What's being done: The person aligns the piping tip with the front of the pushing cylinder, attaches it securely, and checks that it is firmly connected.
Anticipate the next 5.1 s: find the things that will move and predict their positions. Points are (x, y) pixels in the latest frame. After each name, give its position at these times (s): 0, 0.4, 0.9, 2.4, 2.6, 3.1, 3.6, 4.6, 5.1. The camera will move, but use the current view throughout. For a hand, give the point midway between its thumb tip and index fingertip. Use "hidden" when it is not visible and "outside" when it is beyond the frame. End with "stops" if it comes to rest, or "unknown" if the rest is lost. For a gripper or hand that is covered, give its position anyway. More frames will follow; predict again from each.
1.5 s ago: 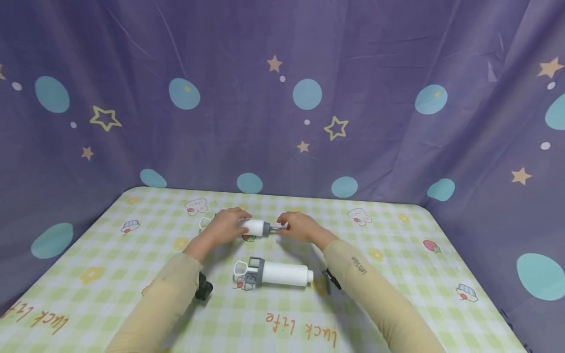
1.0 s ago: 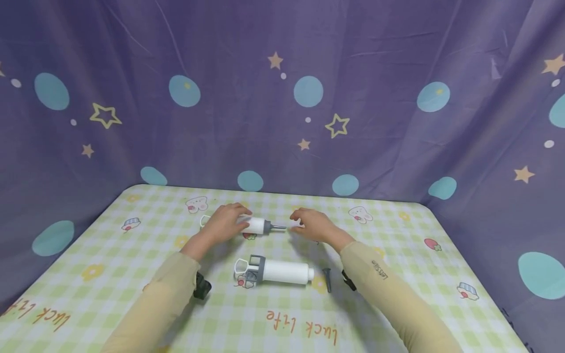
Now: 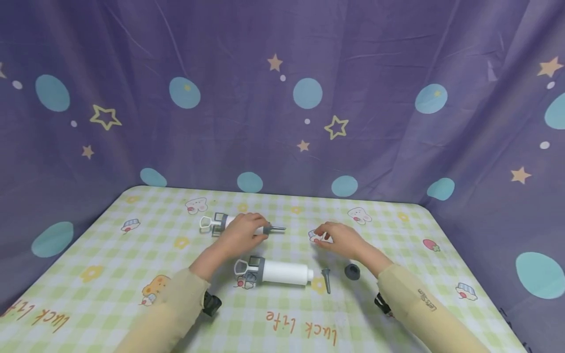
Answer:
slender gray piping tip: (327, 280) (327, 280) (327, 280) (327, 280) (327, 280) (326, 279) (324, 271) (310, 246) (308, 238)
gray screw collar ring: (352, 272) (352, 272) (352, 272) (352, 270) (352, 270) (351, 271) (345, 268) (335, 254) (331, 249)
left hand: (263, 232) (279, 240) (299, 250) (320, 271) (319, 272) (319, 270) (315, 262) (299, 244) (295, 236)
right hand: (309, 239) (321, 246) (331, 255) (340, 274) (340, 274) (342, 272) (337, 267) (327, 254) (323, 248)

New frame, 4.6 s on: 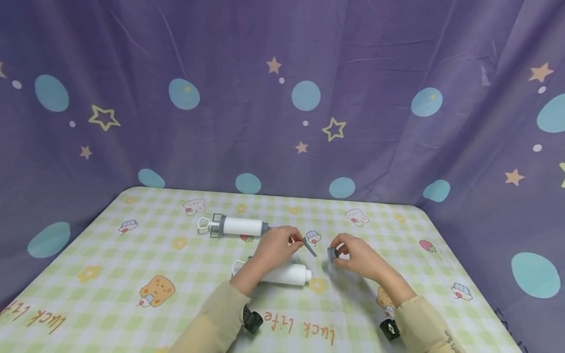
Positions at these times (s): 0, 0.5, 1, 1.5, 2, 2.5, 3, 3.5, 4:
slender gray piping tip: (308, 246) (306, 239) (311, 237) (313, 239) (314, 242) (316, 243) (319, 242) (322, 245) (323, 254)
gray screw collar ring: (333, 254) (328, 250) (324, 245) (320, 243) (318, 243) (319, 243) (320, 243) (322, 245) (322, 253)
left hand: (297, 244) (294, 236) (295, 234) (299, 237) (303, 241) (306, 245) (310, 248) (309, 249) (298, 255)
right hand: (325, 255) (321, 248) (316, 244) (313, 243) (311, 243) (311, 243) (312, 242) (314, 245) (316, 252)

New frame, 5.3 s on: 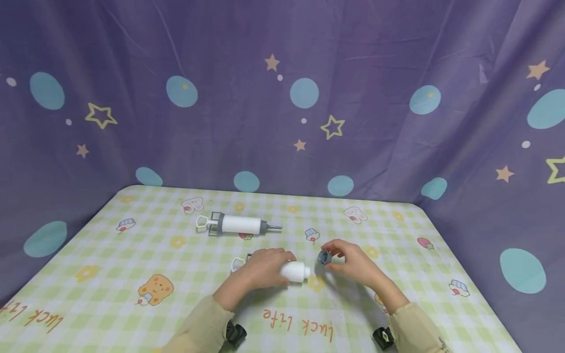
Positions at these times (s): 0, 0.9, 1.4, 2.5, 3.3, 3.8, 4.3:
white piping syringe cylinder: (275, 270) (275, 253) (277, 247) (282, 245) stops
slender gray piping tip: (325, 258) (323, 253) (322, 249) hidden (328, 251) stops
gray screw collar ring: (324, 258) (322, 252) (321, 248) stops
left hand: (285, 274) (284, 254) (286, 248) (291, 248) stops
right hand: (317, 257) (315, 252) (313, 248) stops

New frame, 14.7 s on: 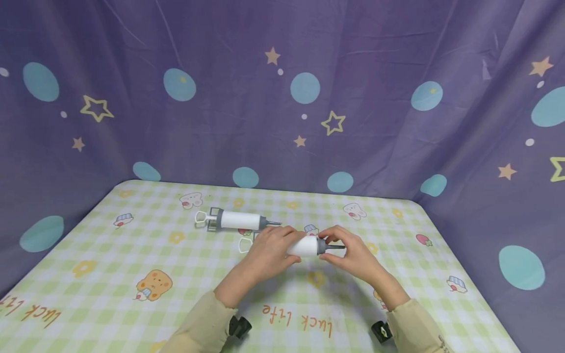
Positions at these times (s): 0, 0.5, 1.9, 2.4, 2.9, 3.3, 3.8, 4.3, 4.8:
white piping syringe cylinder: (286, 245) (286, 245) hidden (286, 246) (286, 245) (287, 246) (289, 251) (290, 254) (290, 258)
slender gray piping tip: (335, 246) (334, 246) (334, 248) (334, 250) (334, 248) (335, 250) (335, 254) (336, 256) (335, 259)
gray screw collar ring: (321, 246) (320, 246) (320, 247) (320, 248) (321, 247) (323, 248) (323, 253) (323, 256) (324, 258)

